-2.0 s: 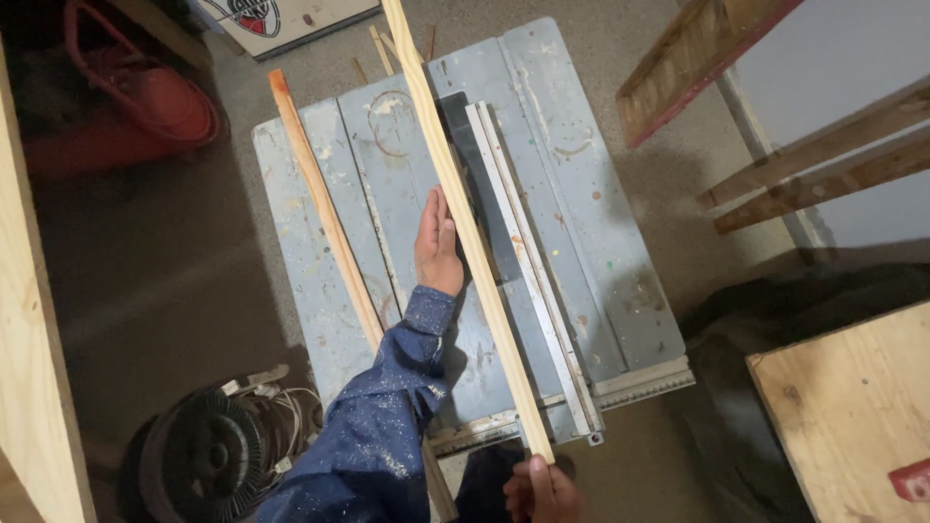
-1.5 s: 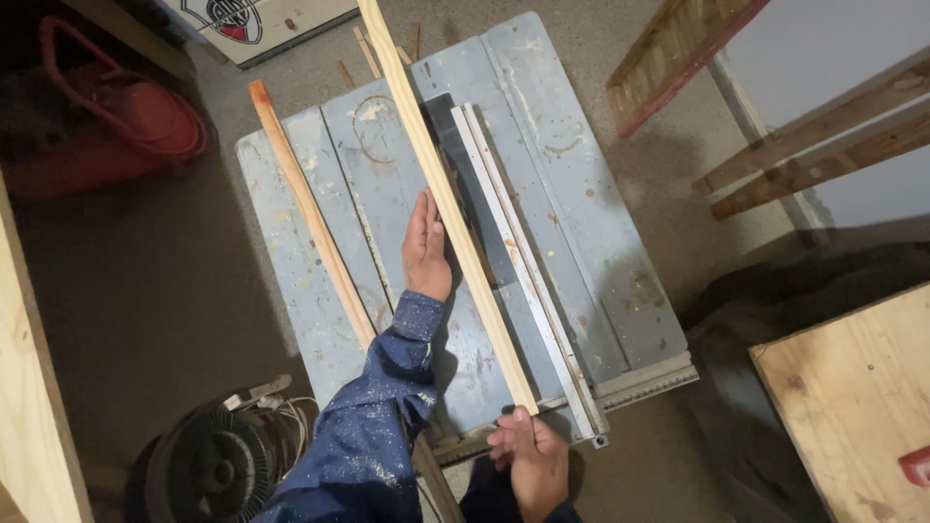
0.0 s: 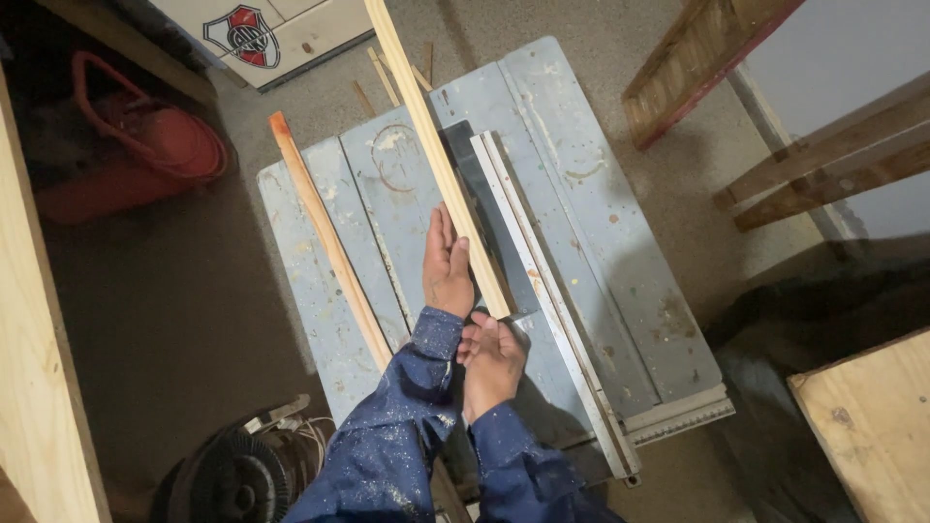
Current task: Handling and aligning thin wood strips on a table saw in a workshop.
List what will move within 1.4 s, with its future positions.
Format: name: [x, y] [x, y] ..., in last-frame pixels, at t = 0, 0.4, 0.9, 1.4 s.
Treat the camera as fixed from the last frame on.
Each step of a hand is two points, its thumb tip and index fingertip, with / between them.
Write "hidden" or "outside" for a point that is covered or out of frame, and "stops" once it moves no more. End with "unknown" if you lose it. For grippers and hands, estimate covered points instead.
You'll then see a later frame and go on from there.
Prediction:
long pale pine strip: [418, 113] [408, 89] [404, 83] [396, 79]
left hand: [461, 242]/[431, 211] [454, 224]/[424, 196] [451, 222]/[449, 199] [446, 226]/[444, 207]
right hand: [491, 322]/[472, 318] [481, 301]/[457, 302] [480, 302]/[456, 307] [473, 305]/[456, 309]

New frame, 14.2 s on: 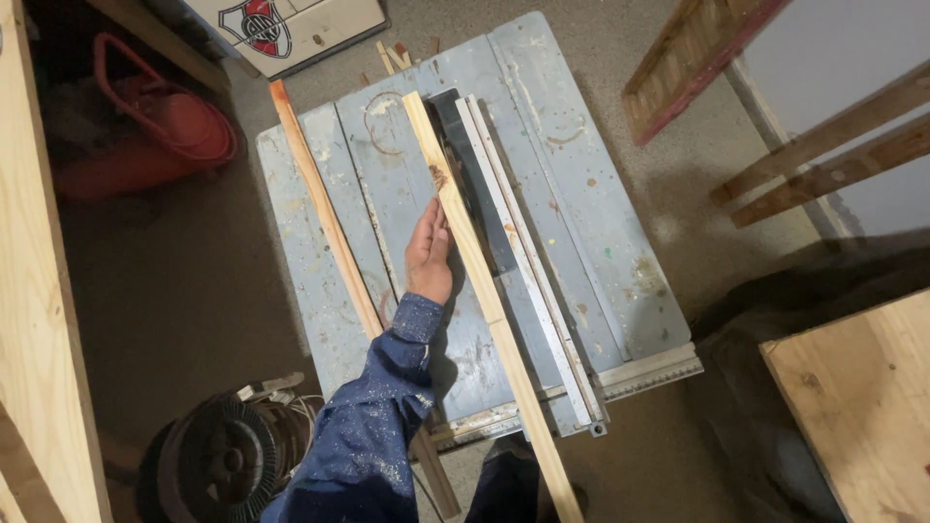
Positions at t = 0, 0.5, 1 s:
long pale pine strip: [490, 302] [481, 277] [470, 252]

